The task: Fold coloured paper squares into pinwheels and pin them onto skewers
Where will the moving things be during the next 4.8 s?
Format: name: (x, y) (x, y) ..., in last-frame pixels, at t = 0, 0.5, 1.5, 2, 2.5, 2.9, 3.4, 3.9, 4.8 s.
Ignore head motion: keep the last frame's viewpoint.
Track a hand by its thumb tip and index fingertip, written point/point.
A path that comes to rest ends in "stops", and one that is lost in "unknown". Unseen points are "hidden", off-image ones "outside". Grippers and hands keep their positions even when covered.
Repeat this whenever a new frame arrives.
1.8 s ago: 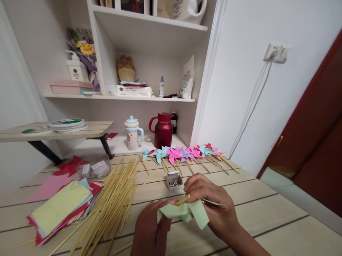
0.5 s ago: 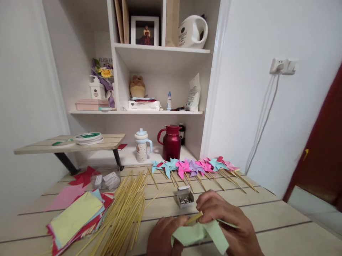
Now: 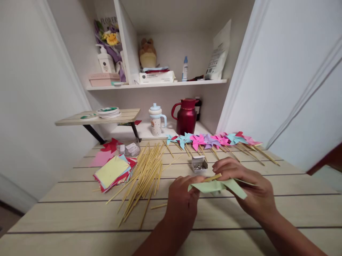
right hand: (221, 182)/(218, 180) (220, 182)/(215, 182) (218, 182)/(217, 183) (220, 184)/(219, 184) (222, 182)/(228, 173) (221, 183)/(222, 183) (219, 181)/(218, 172) (220, 183)/(221, 170) (220, 178)/(218, 178)

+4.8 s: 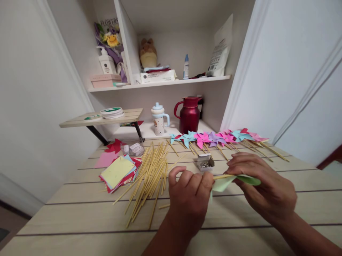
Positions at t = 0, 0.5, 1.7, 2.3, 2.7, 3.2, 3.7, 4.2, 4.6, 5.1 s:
light green paper pinwheel on a skewer: (231, 181) (215, 170) (185, 153) (184, 150) (191, 146) (192, 147) (191, 144) (214, 127) stops
left hand: (209, 180)/(212, 177) (200, 177)/(211, 175) (193, 161)/(198, 163) (193, 161)/(201, 162) (204, 169)/(205, 165) (204, 170)/(206, 168) (201, 167)/(202, 164) (175, 158)/(177, 156) (188, 164)/(193, 164) (185, 165)/(191, 166)
right hand: (231, 175)/(229, 175) (223, 167)/(221, 151) (194, 188)/(196, 185) (197, 184)/(201, 186) (199, 180)/(198, 182) (198, 180)/(200, 183) (200, 177)/(202, 180) (217, 156)/(218, 158) stops

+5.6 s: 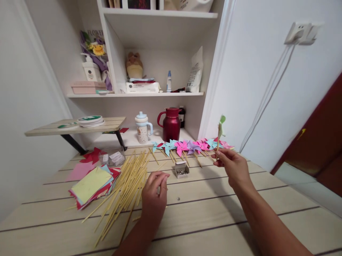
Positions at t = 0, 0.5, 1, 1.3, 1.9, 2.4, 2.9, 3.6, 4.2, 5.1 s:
light green paper pinwheel on a skewer: (221, 128) (209, 126) (212, 138) (213, 143) (209, 146) stops
left hand: (165, 179)/(170, 177) (163, 176)/(167, 174) (162, 175)/(166, 173) (161, 174)/(166, 173) (161, 174)/(165, 173) (162, 175)/(167, 172) (159, 187)/(164, 188) (95, 197)/(98, 197) (98, 194)/(96, 196) (91, 189)/(90, 192)

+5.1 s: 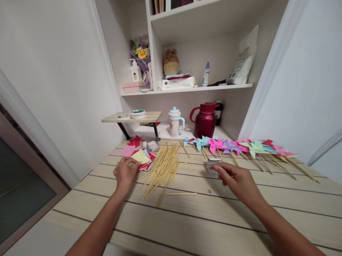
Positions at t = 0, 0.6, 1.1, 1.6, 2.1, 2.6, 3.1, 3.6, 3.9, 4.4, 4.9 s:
yellow paper square with diagonal slits: (141, 156) (140, 158) (140, 156) (179, 153) (214, 168) (215, 165) (213, 167) (208, 167) (197, 158) (202, 162) (203, 163)
left hand: (138, 162)/(137, 164) (141, 166)/(141, 163) (138, 160)/(140, 163) (169, 147)/(171, 148) (200, 157)/(200, 159) (193, 155)/(194, 153) (199, 161)/(204, 160) (205, 167)/(207, 164) (194, 158)/(194, 154) (198, 162)/(200, 157) (202, 166)/(206, 163)
right hand: (215, 168)/(212, 171) (214, 168)/(212, 172) (215, 168)/(212, 173) (213, 167)/(209, 156) (235, 153)/(213, 155) (220, 161)/(217, 156) (218, 164)/(215, 158) (219, 164)/(216, 153) (216, 168)/(218, 149) (212, 173)/(208, 170) (213, 170)/(211, 170)

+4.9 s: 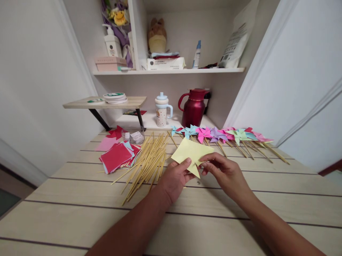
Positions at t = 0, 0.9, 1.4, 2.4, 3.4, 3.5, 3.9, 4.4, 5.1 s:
yellow paper square with diagonal slits: (192, 155) (192, 157) (193, 155) (208, 169) (200, 169) (195, 163) (193, 161) stops
left hand: (192, 159)/(195, 154) (189, 156)/(192, 150) (187, 154)/(194, 153) (181, 149)/(205, 157) (199, 167)/(202, 168) (193, 161)/(197, 161) (191, 160)/(194, 159) stops
right hand: (203, 163)/(201, 163) (205, 164)/(200, 164) (216, 153)/(203, 154) (217, 158)/(216, 136) (215, 160)/(207, 144) (218, 157)/(213, 141) (203, 165)/(205, 142) (205, 169)/(198, 157) (202, 170)/(198, 165)

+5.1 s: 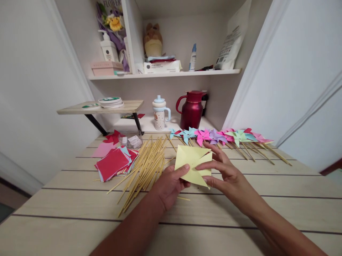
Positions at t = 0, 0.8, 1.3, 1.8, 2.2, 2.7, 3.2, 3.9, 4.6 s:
left hand: (191, 165)/(193, 164) (195, 168)/(198, 167) (193, 166)/(194, 167) (189, 163)/(188, 164) (190, 165)/(189, 166) (193, 166)/(194, 170) (193, 165)/(198, 171) (193, 164)/(200, 166) (201, 171)/(202, 166)
right hand: (201, 177)/(197, 171) (201, 174)/(197, 168) (203, 175)/(197, 168) (203, 174)/(197, 163) (214, 165)/(206, 163) (204, 177)/(194, 173) (202, 170)/(201, 179) (201, 171)/(204, 176) (202, 170)/(205, 176)

